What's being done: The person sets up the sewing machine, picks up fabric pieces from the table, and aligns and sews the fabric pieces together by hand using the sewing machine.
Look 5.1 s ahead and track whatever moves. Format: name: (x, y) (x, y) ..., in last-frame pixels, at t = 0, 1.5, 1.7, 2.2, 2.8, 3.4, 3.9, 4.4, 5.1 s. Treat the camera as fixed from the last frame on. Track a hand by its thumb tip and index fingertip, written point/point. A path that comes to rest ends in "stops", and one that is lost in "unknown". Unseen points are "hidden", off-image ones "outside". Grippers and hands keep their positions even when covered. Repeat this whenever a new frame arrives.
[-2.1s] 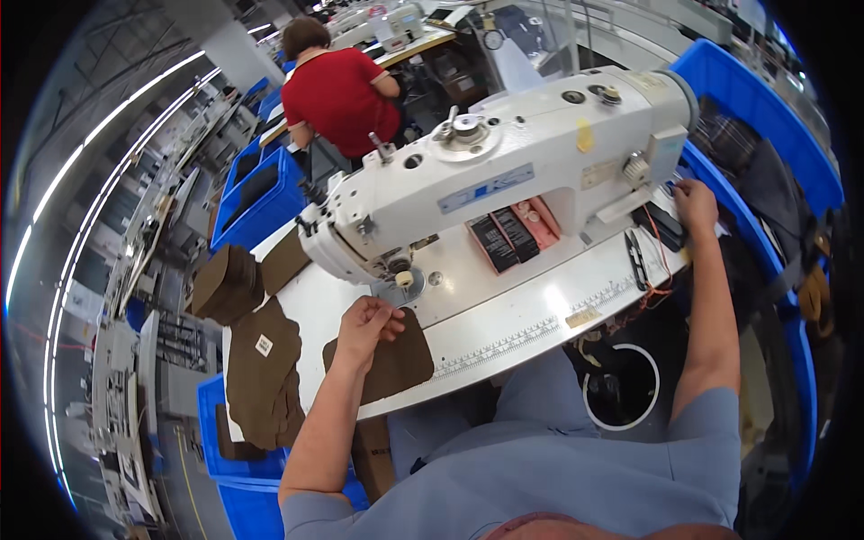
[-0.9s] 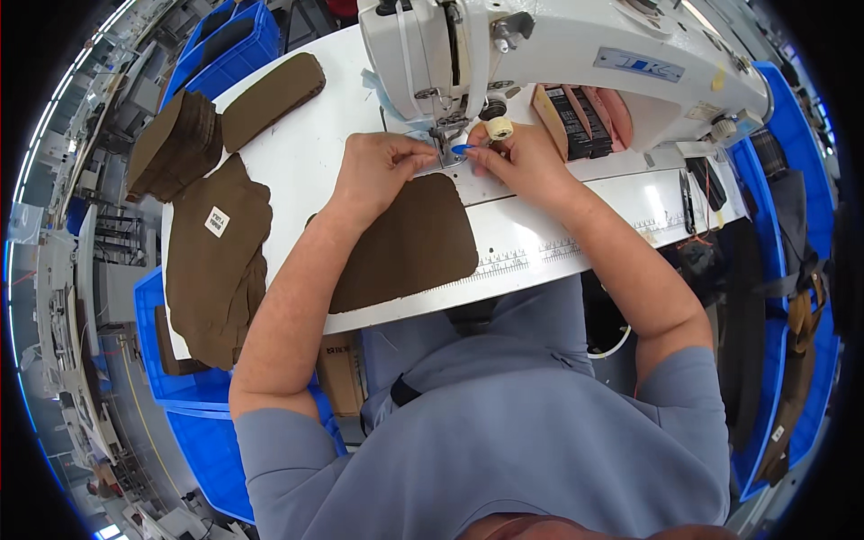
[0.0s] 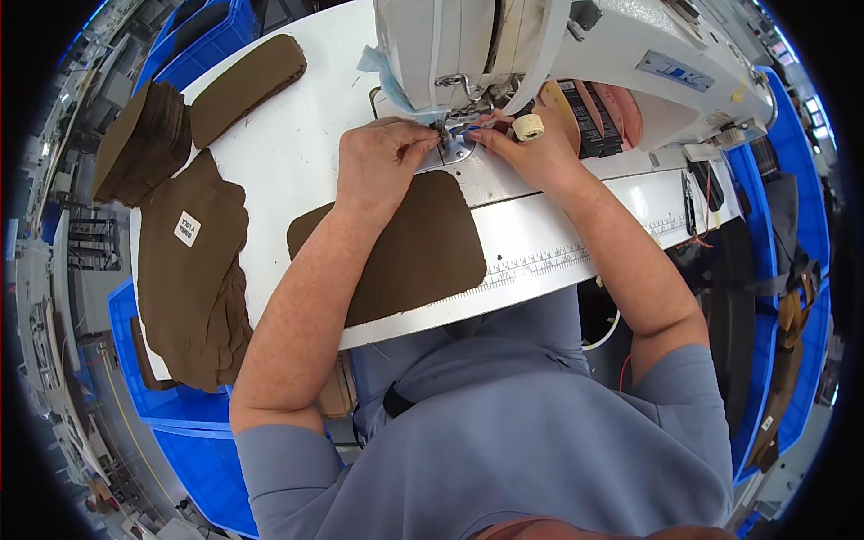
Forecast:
small blue-handled tool: (471, 131) (459, 133) (460, 134) (461, 133) (467, 132) (486, 127) hidden hidden (568, 178)
left hand: (427, 140)/(431, 131) (430, 143)/(428, 134) (428, 143)/(425, 139) (438, 142)/(430, 132) (429, 138)/(424, 130) (411, 141)/(409, 128) (410, 142)/(412, 136) (406, 136)/(405, 128) (450, 179)/(454, 171)
right hand: (483, 129)/(472, 124) (475, 138)/(479, 129) (474, 138)/(477, 129) (474, 137)/(475, 124) (479, 136)/(478, 125) (502, 134)/(507, 128) (467, 139)/(469, 124) (471, 148)/(474, 139) (570, 195)/(571, 188)

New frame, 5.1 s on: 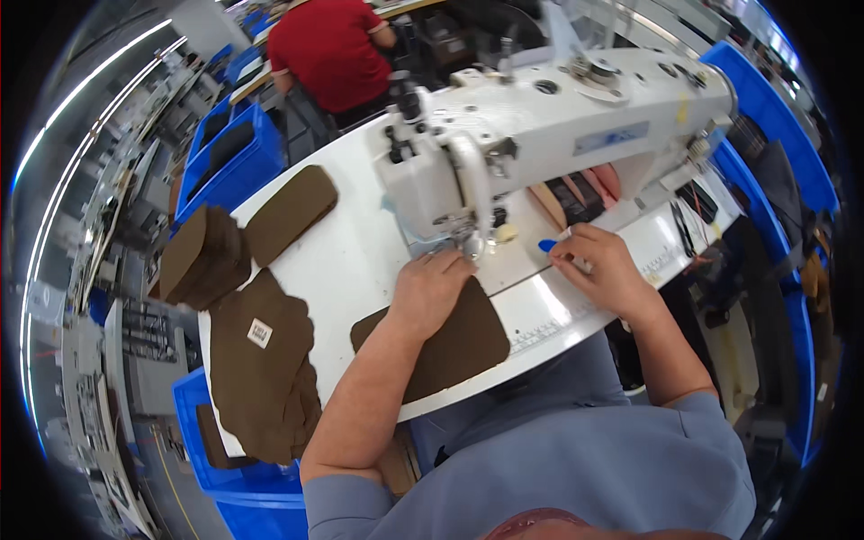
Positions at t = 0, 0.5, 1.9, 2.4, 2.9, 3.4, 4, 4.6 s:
small blue-handled tool: (555, 248) (696, 202) hidden hidden hidden hidden hidden hidden
plain brown fabric panel: (439, 337) (439, 337) (423, 346) (423, 347) (409, 349) stops
brown fabric piece with white label: (259, 335) (259, 335) (259, 335) (259, 335) (259, 335) (259, 335) (254, 342) (231, 373)
left hand: (464, 274)/(465, 268) (437, 266)/(452, 245) (457, 334)/(436, 288) (470, 337)/(441, 287) (497, 317)/(472, 259) (447, 333)/(408, 280) (296, 367)/(282, 356) (201, 375)/(196, 368)
right hand: (561, 262)/(560, 256) (700, 211)/(701, 202) (692, 176)/(688, 165) (481, 305)/(465, 281) (493, 266)/(504, 258) (503, 258)/(489, 245) (495, 292)/(482, 273) (490, 288)/(481, 279)

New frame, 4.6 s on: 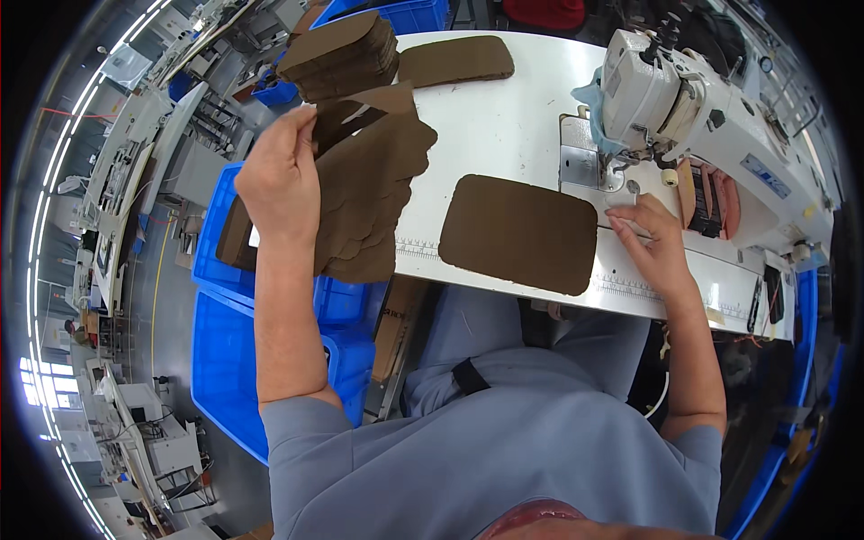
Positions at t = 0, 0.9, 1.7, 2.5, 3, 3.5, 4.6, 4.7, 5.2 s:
brown fabric piece with white label: (344, 142) (559, 250) (597, 326) (599, 301) (603, 301) (602, 300) (599, 300) (599, 300) (589, 298)
left hand: (311, 126)/(313, 116) (475, 254)/(446, 258) (554, 329)/(569, 286) (579, 287)/(574, 242) (566, 270)/(567, 246) (567, 265)/(571, 249) (551, 261)/(555, 247) (550, 263)/(554, 249) (540, 258)/(538, 245)
right hand: (617, 227)/(615, 214) (603, 264)/(597, 228) (588, 305)/(598, 273) (604, 284)/(608, 275) (596, 278)/(607, 267) (596, 277)/(607, 266) (624, 275)/(633, 281) (624, 274)/(633, 281) (622, 276)/(631, 264)

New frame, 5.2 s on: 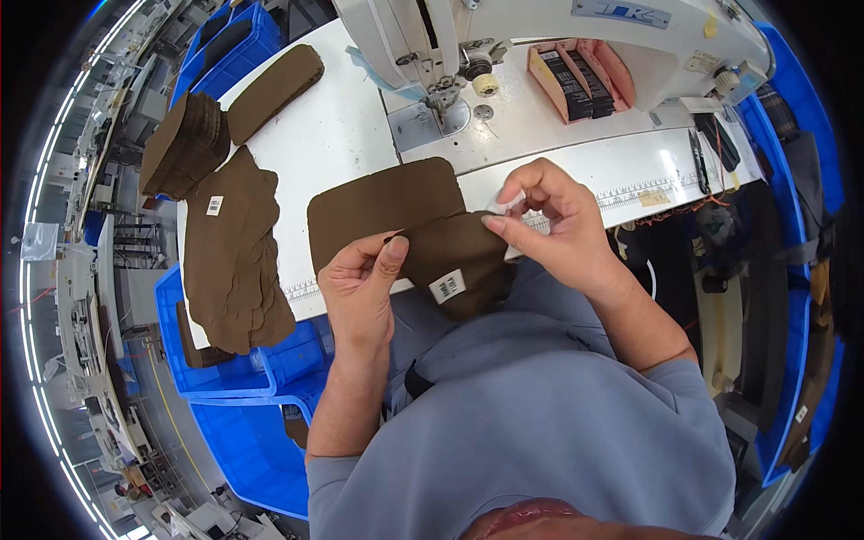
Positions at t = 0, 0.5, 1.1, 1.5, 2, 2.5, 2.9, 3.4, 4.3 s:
plain brown fabric panel: (383, 205) (383, 205) (399, 212) (402, 208) (402, 211) (401, 208) (377, 170) (378, 154) (370, 147)
brown fabric piece with white label: (451, 271) (382, 235) (404, 231) (410, 227) (411, 228) (407, 224) (387, 189) (381, 170) (378, 164)
left hand: (396, 249)/(393, 234) (424, 176)/(427, 172) (443, 176)/(442, 169) (444, 173)/(441, 168) (442, 174)/(442, 166) (447, 179)/(445, 167) (443, 165)/(441, 137) (439, 147)/(436, 122) (438, 139)/(432, 117)
right hand: (495, 221)/(498, 203) (461, 261)/(443, 248) (502, 247)/(488, 231) (505, 235)/(495, 221) (503, 232)/(497, 220) (507, 235)/(496, 223) (486, 208)/(487, 200) unknown

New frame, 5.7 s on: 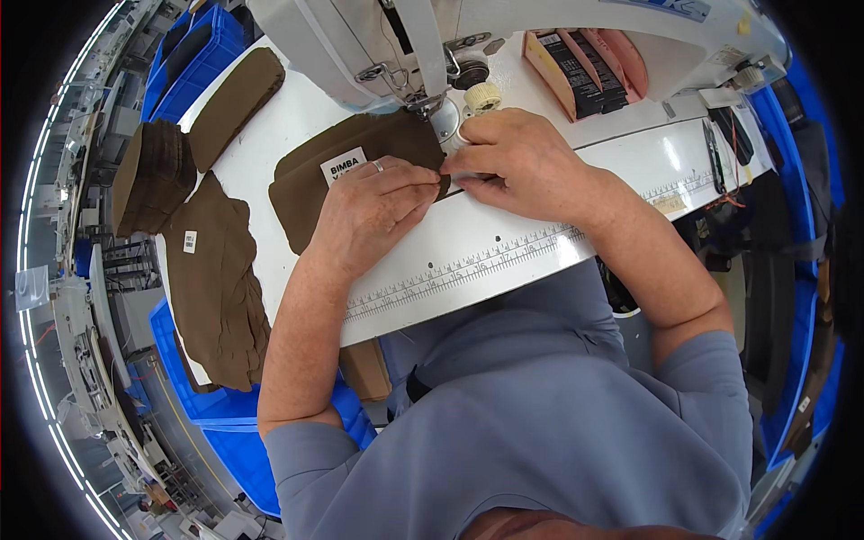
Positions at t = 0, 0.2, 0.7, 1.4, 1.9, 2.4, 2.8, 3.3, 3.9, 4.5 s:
plain brown fabric panel: (351, 140) (351, 139) (345, 140) (345, 140) (345, 137) (340, 136) (323, 116) (311, 113) (304, 141) (343, 199)
brown fabric piece with white label: (351, 173) (351, 171) (348, 174) (349, 174) (349, 171) (346, 169) (337, 141) (334, 134) (334, 157) (377, 203)
left hand: (426, 201)/(431, 193) (429, 203)/(433, 193) (427, 197)/(432, 188) (424, 196)/(422, 180) (413, 192)/(432, 177) (408, 204)/(437, 190) (398, 164)/(424, 154) (391, 143)/(417, 136) (397, 159)/(423, 134) (437, 166)/(425, 129)
right hand: (474, 181)/(465, 172) (473, 182)/(465, 173) (481, 189)/(467, 176) (477, 182)/(465, 171) (471, 180)/(460, 170) (475, 187)/(468, 178) (467, 159)/(457, 145) (474, 135)/(469, 126) (470, 143)/(471, 134) (475, 141)/(477, 133)

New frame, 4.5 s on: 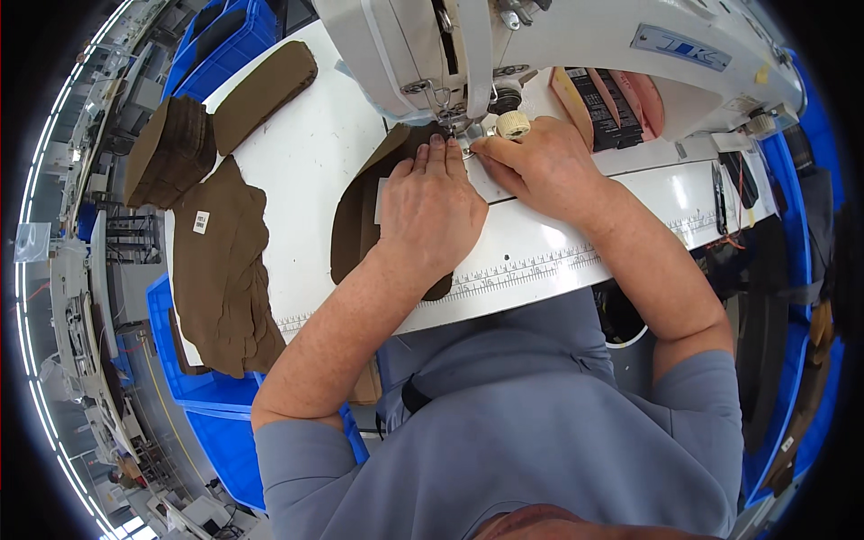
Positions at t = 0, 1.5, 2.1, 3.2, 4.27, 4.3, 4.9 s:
plain brown fabric panel: (362, 202) (349, 208) (326, 214) (360, 164) stops
brown fabric piece with white label: (394, 211) (390, 218) (358, 239) (364, 206) stops
left hand: (455, 182)/(447, 145) (457, 186)/(442, 142) (412, 255)/(417, 231) (475, 290)/(475, 233) (434, 242)/(480, 237) (428, 233)/(475, 230) outside

